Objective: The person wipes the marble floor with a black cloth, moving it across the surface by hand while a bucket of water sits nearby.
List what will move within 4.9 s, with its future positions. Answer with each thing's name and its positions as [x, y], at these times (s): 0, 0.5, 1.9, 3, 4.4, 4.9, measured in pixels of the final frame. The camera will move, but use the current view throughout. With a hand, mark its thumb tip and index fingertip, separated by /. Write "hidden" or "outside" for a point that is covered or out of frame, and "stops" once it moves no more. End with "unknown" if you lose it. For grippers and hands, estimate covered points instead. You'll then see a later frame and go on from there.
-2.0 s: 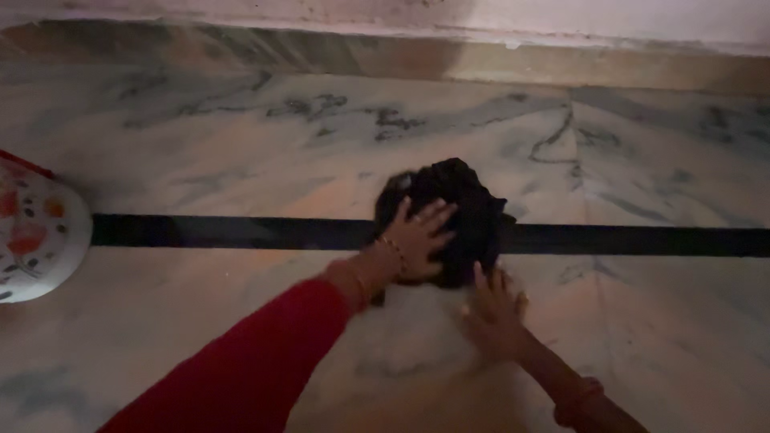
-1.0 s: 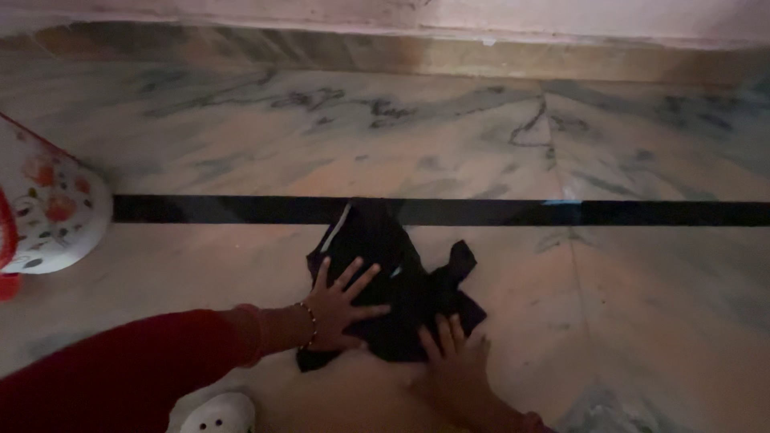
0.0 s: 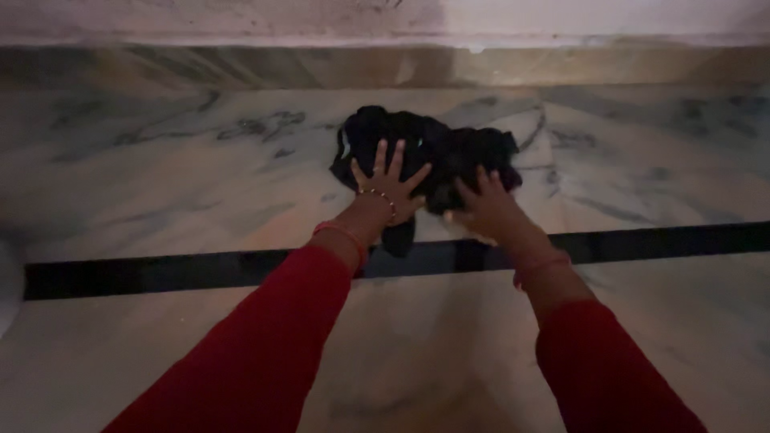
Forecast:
black cloth: [427, 159] [410, 239] [422, 246] [625, 168] hidden [685, 145]
left hand: [428, 201]/[429, 164] [342, 299]/[390, 276] [375, 314]/[382, 248] [472, 226]/[442, 182] [453, 223]/[426, 184] [446, 233]/[424, 190]
right hand: [444, 215]/[457, 178] [480, 316]/[458, 289] [444, 350]/[424, 295] [622, 146]/[647, 141] unknown

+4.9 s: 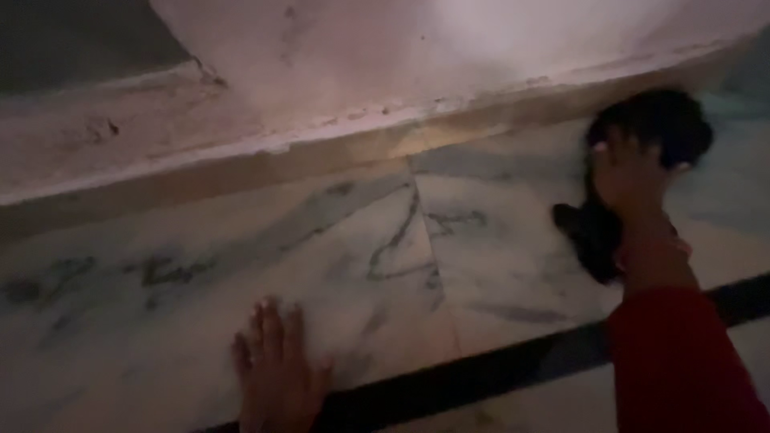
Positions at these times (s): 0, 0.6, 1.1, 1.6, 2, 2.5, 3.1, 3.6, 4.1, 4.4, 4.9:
black cloth: [632, 168] [629, 168] [545, 167] [393, 425] outside [280, 422] [258, 241] [174, 385] outside outside outside
left hand: [330, 354]/[294, 303] [338, 347]/[300, 302] [334, 342]/[294, 294] [343, 400]/[327, 330] outside/[215, 429] outside/[236, 384] [227, 259]/[202, 200] outside/[123, 367] outside outside outside
right hand: [602, 146]/[617, 130] [631, 121]/[654, 121] [480, 183]/[486, 163] outside outside outside/[334, 410] [294, 270]/[312, 222] outside/[226, 399] outside outside [49, 388]/[52, 331]

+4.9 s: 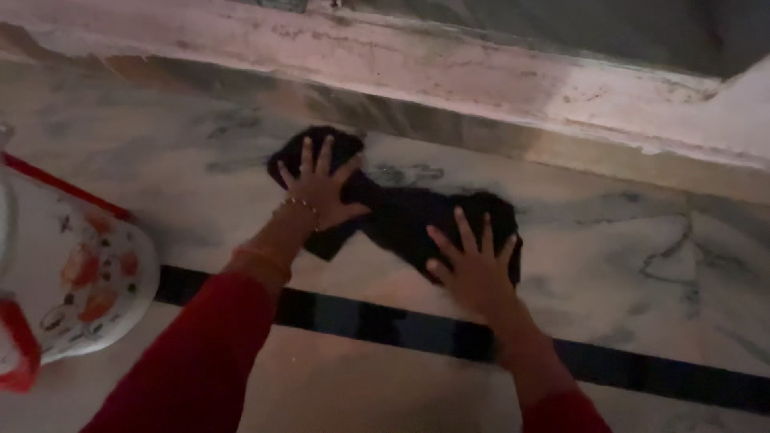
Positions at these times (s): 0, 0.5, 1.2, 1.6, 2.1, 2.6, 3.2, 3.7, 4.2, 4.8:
black cloth: [397, 216] [369, 214] [366, 417] outside [428, 332] [449, 218] [456, 182] [455, 300] [454, 357] [484, 240]
left hand: [369, 214]/[360, 158] [331, 249]/[313, 178] outside/[310, 425] outside [378, 410]/[381, 323] [421, 242]/[410, 188] [424, 213]/[420, 166] [410, 379]/[424, 324] outside/[446, 393] [488, 294]/[492, 242]
right hand: [427, 266]/[430, 228] [406, 261]/[412, 222] outside outside [438, 405]/[464, 344] [457, 241]/[483, 205] [457, 237]/[483, 193] [468, 389]/[488, 339] outside/[486, 396] [501, 271]/[520, 240]

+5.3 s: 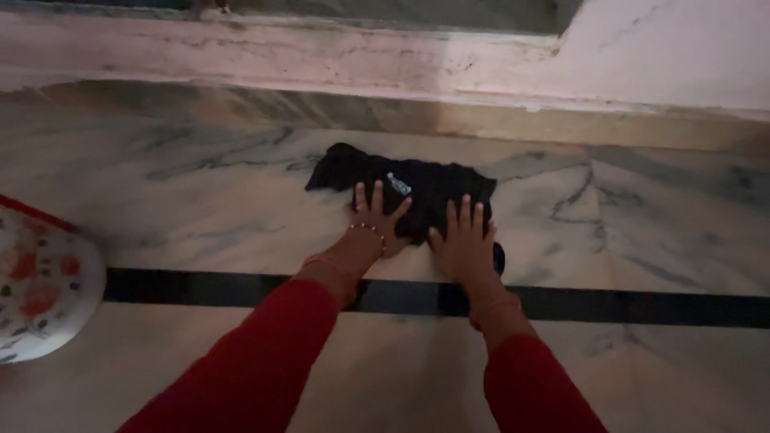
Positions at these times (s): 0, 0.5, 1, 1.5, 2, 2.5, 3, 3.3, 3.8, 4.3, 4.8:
black cloth: [415, 196] [404, 306] outside [389, 299] [385, 279] [421, 144] [422, 164] [444, 248] outside [639, 316] [665, 214]
left hand: [412, 243]/[409, 199] [350, 394]/[376, 338] outside/[352, 411] [353, 343]/[353, 272] [355, 333]/[365, 269] [414, 169]/[405, 130] [419, 197]/[411, 161] [435, 296]/[436, 254] outside [624, 358]/[619, 309] [672, 245]/[661, 208]
right hand: [430, 230]/[451, 201] [421, 387]/[452, 337] [466, 430]/[467, 369] [430, 317]/[461, 281] [383, 298]/[436, 262] [435, 144]/[460, 117] [454, 186]/[462, 149] [477, 280]/[488, 234] outside [649, 328]/[683, 294] [673, 223]/[697, 192]

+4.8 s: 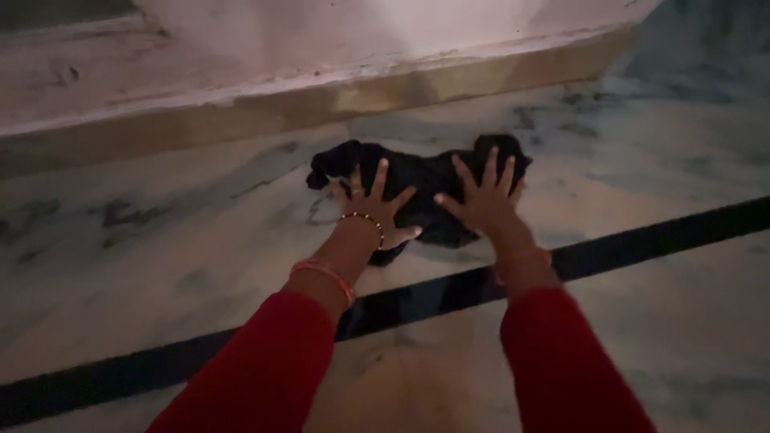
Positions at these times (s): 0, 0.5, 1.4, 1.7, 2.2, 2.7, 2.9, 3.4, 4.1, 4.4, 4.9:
black cloth: [421, 192] [425, 180] outside outside [490, 316] [485, 292] [480, 339] outside [481, 302] [485, 275] [419, 402]
left hand: [421, 233]/[413, 189] [421, 220]/[417, 185] outside outside [464, 366]/[470, 305] [462, 341]/[464, 290] [440, 397]/[446, 342] outside [462, 356]/[455, 281] [465, 328]/[458, 255] outside/[373, 399]
right hand: [435, 200]/[455, 157] [440, 194]/[466, 162] outside outside [481, 325]/[541, 294] [509, 329]/[531, 284] [504, 370]/[522, 326] outside [472, 311]/[521, 276] [484, 292]/[528, 255] outside/[476, 400]

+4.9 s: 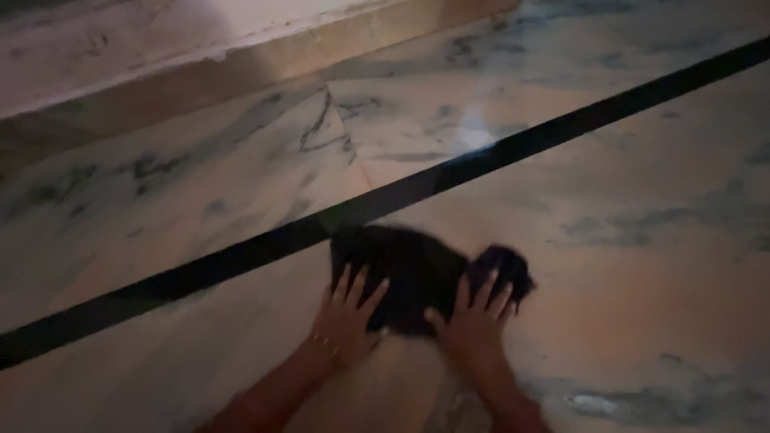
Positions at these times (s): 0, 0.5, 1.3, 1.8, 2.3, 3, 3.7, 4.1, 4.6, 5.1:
black cloth: [421, 279] [299, 324] [416, 200] [456, 336] [567, 398] [455, 228] [344, 273] [347, 275] [189, 234] outside
left hand: [388, 335]/[385, 280] [284, 373]/[261, 320] [405, 257]/[399, 213] [417, 418]/[438, 375] [509, 371]/[489, 336] [377, 222]/[369, 231] [338, 279]/[341, 258] [320, 292]/[324, 234] [99, 252]/[83, 218] outside
right hand: [428, 308]/[468, 275] [314, 345]/[299, 305] [430, 210]/[445, 174] [494, 384]/[491, 329] [674, 393]/[668, 392] [430, 181]/[476, 161] [334, 313]/[331, 276] [345, 368]/[366, 305] [220, 333]/[189, 298] [20, 379]/outside

